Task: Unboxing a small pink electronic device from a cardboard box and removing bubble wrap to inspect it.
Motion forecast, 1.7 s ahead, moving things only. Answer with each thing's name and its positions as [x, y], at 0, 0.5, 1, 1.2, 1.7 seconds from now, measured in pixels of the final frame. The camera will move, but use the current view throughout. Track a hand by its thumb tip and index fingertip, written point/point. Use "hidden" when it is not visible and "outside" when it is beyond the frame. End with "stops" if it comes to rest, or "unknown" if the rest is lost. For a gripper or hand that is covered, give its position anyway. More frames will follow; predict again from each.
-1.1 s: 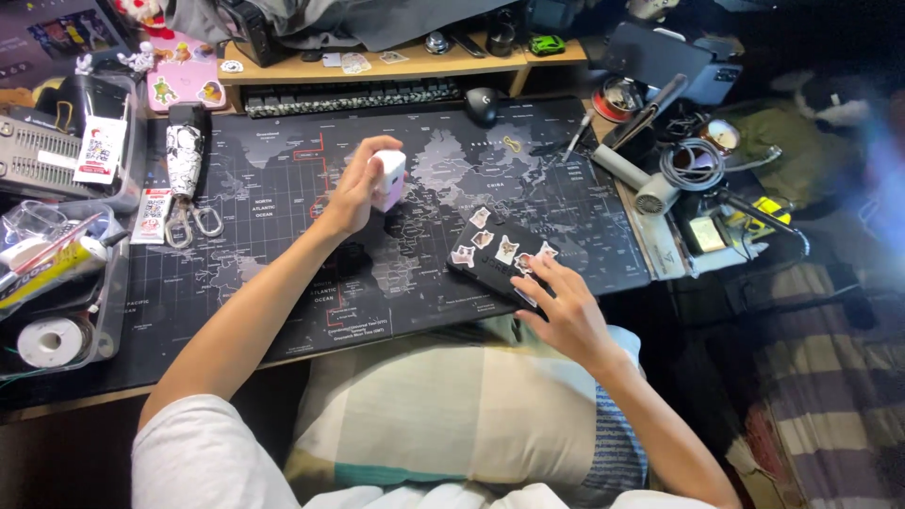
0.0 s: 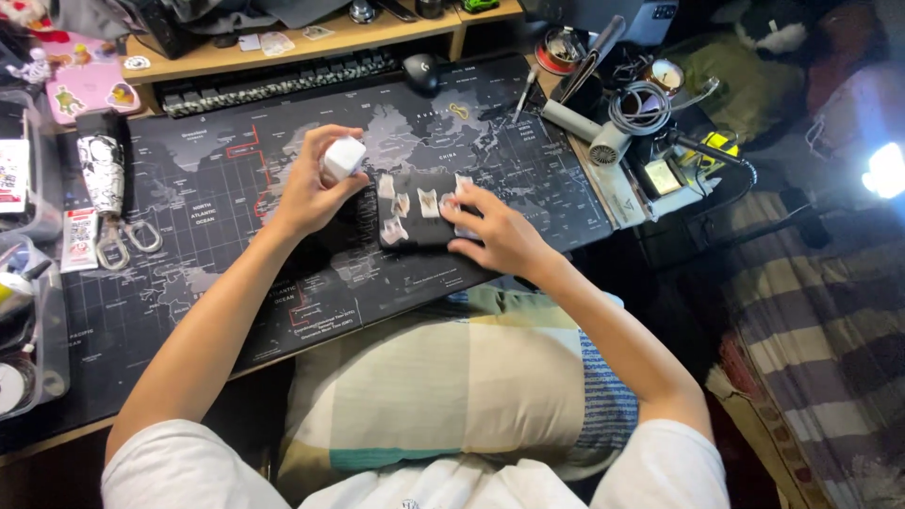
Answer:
black case with cat stickers: [426, 211] [411, 172] stops
left hand: [370, 180]/[346, 134] [356, 174]/[337, 127] [174, 135]/[160, 118] outside outside
right hand: [449, 245]/[443, 213] [437, 189]/[423, 157] [424, 125]/[415, 126] [430, 121]/[421, 122] [446, 114]/[436, 118]

